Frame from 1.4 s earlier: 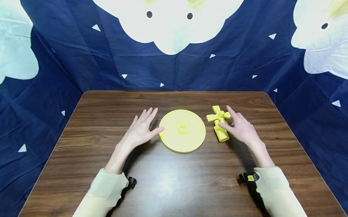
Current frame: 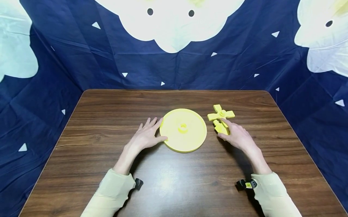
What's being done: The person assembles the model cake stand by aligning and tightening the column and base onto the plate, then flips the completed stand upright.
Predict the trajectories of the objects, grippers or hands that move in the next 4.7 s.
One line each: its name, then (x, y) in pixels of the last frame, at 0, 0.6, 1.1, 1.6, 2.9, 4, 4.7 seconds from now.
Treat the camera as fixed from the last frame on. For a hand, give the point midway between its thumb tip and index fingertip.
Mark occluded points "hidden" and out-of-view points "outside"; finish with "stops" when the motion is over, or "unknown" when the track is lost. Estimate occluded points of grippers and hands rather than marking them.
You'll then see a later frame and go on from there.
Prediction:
yellow cylindrical column: (221, 128) (223, 121) (221, 111) (212, 111) (193, 120) (186, 125) (185, 125)
right hand: (215, 126) (219, 120) (218, 110) (209, 109) (187, 119) (180, 120) (182, 119)

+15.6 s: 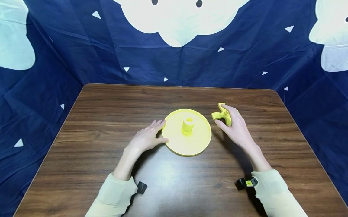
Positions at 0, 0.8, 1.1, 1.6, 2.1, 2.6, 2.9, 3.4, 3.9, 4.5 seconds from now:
yellow cross-shaped base: (225, 114) (225, 114) (225, 114) (226, 114) (225, 113) (227, 110) (227, 110) (225, 110) (218, 111) (209, 111)
right hand: (214, 113) (223, 115) (225, 116) (225, 118) (226, 116) (227, 108) (228, 106) (224, 103) (216, 104) (201, 102)

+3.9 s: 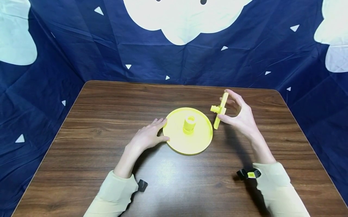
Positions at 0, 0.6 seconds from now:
yellow cross-shaped base: (221, 110) (212, 109)
right hand: (219, 103) (204, 101)

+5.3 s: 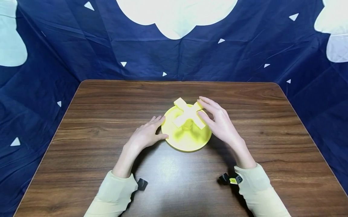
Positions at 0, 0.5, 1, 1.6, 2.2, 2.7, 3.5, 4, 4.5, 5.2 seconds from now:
right hand: (193, 107) (199, 111) (198, 115) (196, 109) (197, 113) (197, 114) (193, 113) (195, 115) (195, 115) (193, 113)

